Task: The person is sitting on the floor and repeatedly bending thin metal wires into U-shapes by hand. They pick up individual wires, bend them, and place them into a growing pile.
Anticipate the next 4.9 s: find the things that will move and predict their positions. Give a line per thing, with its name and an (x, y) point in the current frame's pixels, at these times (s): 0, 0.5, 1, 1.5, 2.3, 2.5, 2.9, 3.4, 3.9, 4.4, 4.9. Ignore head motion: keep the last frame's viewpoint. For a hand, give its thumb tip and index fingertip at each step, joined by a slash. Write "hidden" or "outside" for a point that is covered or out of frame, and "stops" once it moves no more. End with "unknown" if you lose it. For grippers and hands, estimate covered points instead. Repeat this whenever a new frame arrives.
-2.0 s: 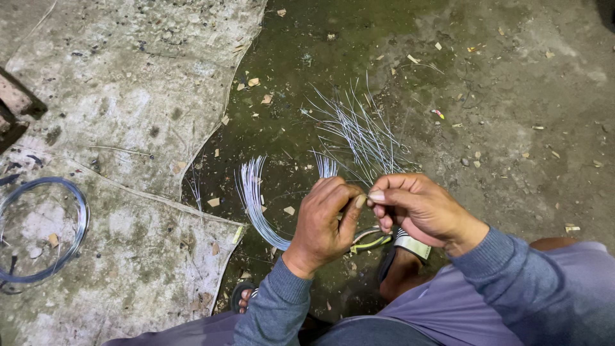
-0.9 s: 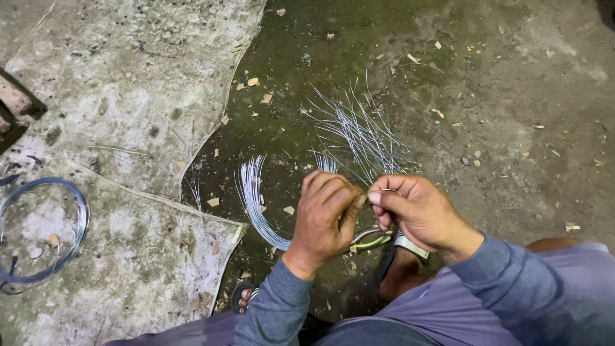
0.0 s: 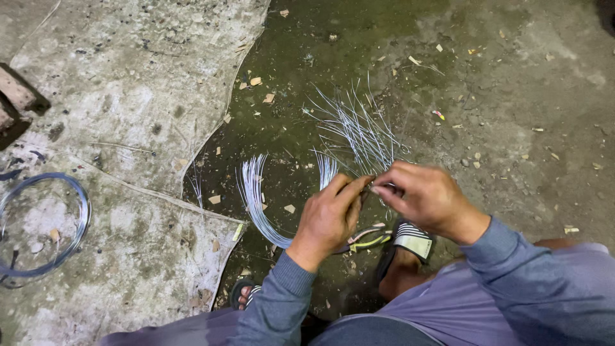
thin metal wire: (368, 186) (379, 193) (452, 147) (439, 93) hidden hidden hidden hidden hidden hidden hidden
thin metal wire: hidden hidden hidden hidden hidden hidden (297, 206) (370, 190) (380, 203) (376, 220) (347, 256)
left hand: (360, 198)/(367, 177) (366, 202)/(370, 195) (361, 215)/(365, 210) (286, 244)/(286, 235) (293, 241)/(292, 244) (293, 240)/(293, 241) (296, 213)/(294, 213) (364, 198)/(362, 189) (309, 168)/(307, 156) (212, 168)/(215, 152) (241, 165)/(254, 145)
right hand: (377, 192)/(382, 184) (389, 179)/(393, 188) (527, 93)/(533, 108) (461, 99)/(455, 102) (384, 196)/(383, 179) (368, 211)/(364, 190) (370, 197)/(365, 178) (381, 152)/(372, 141) (415, 138)/(405, 121) (418, 132)/(413, 119) (356, 197)/(342, 182)

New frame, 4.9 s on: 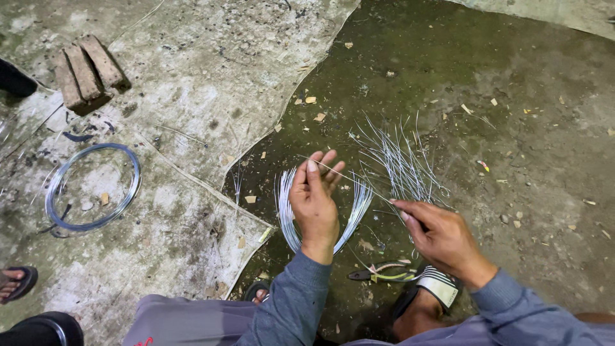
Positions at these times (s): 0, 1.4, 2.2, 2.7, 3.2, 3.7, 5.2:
thin metal wire: (389, 269) (402, 215) (377, 209) (366, 216) (349, 202) (342, 202) (357, 162)
left hand: (310, 166)/(322, 153) (399, 195)/(401, 184) (368, 180)/(377, 172) (342, 170)/(353, 163) (270, 168)/(284, 160) (232, 174)/(241, 169) (378, 177)/(369, 170)
right hand: (405, 217)/(396, 200) (409, 207)/(413, 184) (391, 222)/(393, 198) (373, 225)/(373, 219) (417, 230)/(423, 223) (430, 231)/(434, 225) (424, 202)/(423, 205)

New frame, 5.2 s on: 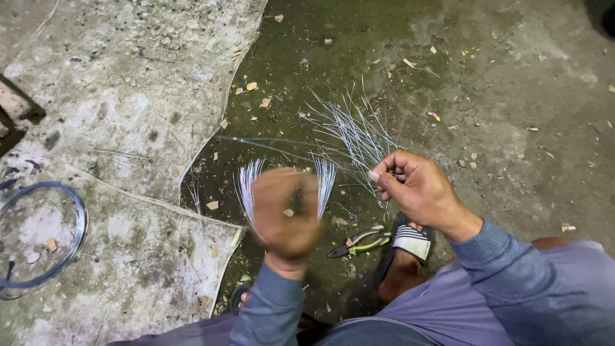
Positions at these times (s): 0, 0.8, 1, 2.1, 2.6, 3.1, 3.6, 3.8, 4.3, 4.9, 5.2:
thin metal wire: (300, 150) (308, 156) (308, 156) (338, 145) (324, 141) (363, 182) (324, 144) (333, 130) (366, 184) (367, 189) (371, 194)
left hand: (312, 170)/(301, 165) (354, 184)/(358, 181) (356, 181)/(359, 178) (366, 200)/(361, 210) (369, 204)/(366, 203) (368, 203)/(366, 217) (371, 202)/(367, 198) (370, 198)/(365, 199) (362, 213)/(359, 227) (369, 200)/(362, 181) (361, 197)/(362, 186)
right hand: (376, 177)/(376, 180) (376, 187)/(368, 191) (374, 186)/(370, 191) (382, 215)/(380, 197) (384, 201)/(380, 206) (383, 220)/(381, 209) (385, 199)/(381, 204) (379, 201)/(376, 202) (377, 227)/(375, 217) (380, 190)/(382, 184) (379, 184)/(385, 196)

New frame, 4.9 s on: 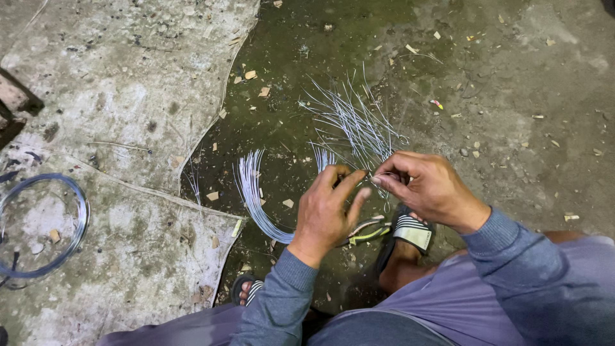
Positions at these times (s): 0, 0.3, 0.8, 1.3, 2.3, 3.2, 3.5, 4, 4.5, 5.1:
thin metal wire: (365, 181) (370, 186) (382, 202) (446, 172) (398, 104) hidden hidden hidden hidden hidden
thin metal wire: hidden hidden hidden hidden hidden hidden (299, 209) (363, 181) (367, 199) (348, 235)
left hand: (368, 192)/(361, 173) (360, 189)/(361, 179) (381, 211)/(383, 206) (363, 204)/(366, 191) (291, 242)/(290, 233) (291, 233)/(291, 237) (298, 215)/(297, 212) (354, 192)/(353, 184) (263, 161)/(218, 153) (251, 163)/(253, 148)
right hand: (379, 182)/(381, 176) (378, 176)/(385, 188) (396, 203)/(411, 205) (506, 148)/(522, 162) (437, 112)/(432, 116) (393, 160)/(397, 144) (394, 164)/(392, 149) (377, 157)/(369, 151) (410, 137)/(404, 120) (364, 192)/(353, 174)

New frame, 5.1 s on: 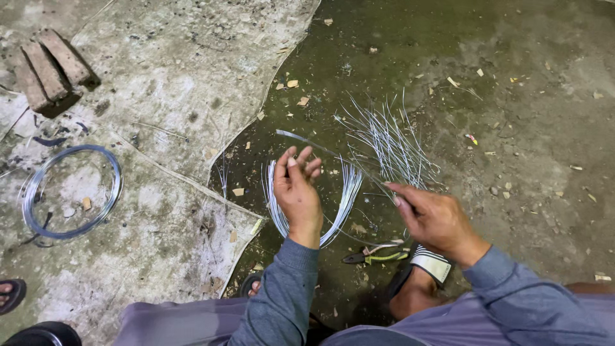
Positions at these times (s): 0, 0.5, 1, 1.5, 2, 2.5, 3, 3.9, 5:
thin metal wire: (375, 243) (370, 247) (367, 224) (394, 196) (395, 196) (389, 196) (355, 204) (325, 190) (342, 156)
left hand: (291, 160)/(294, 147) (289, 160)/(289, 147) (339, 164)/(341, 155) (389, 181)/(389, 175) (392, 183)/(392, 177) (382, 178)/(382, 172) (333, 161)/(341, 155) (226, 155)/(239, 149) (263, 150)/(251, 137)
right hand: (397, 203)/(390, 185) (390, 202)/(383, 187) (365, 249)/(358, 243) (400, 175)/(408, 152) (399, 176)/(402, 167) (404, 182)/(407, 160) (362, 220)/(362, 205) (402, 213)/(407, 207) (409, 194)/(409, 194)

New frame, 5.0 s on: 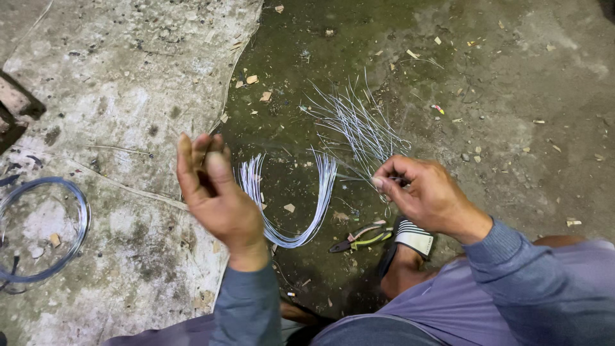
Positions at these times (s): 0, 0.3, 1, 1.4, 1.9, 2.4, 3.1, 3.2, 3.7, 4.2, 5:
thin metal wire: (303, 154) (312, 144) (310, 150) (307, 150) (303, 209) (321, 136) (334, 132) (361, 184) (317, 162) (335, 135) (361, 185)
left hand: (212, 164)/(196, 151) (361, 181)/(351, 168) (360, 184)/(363, 182) (358, 184)/(359, 181) (357, 196)/(351, 198) (357, 192)/(353, 199) (362, 197)/(362, 209) (362, 198)/(363, 212) (372, 201)/(368, 195) (364, 199)/(360, 204) (361, 193)/(363, 163)
right hand: (377, 183)/(377, 183) (378, 176)/(381, 177) (376, 187)/(371, 194) (375, 187)/(371, 192) (370, 200)/(371, 201) (379, 204)/(373, 190) (379, 206)/(378, 197) (376, 212)/(378, 205) (382, 195)/(378, 199) (376, 205)/(376, 200) (385, 190)/(386, 183)

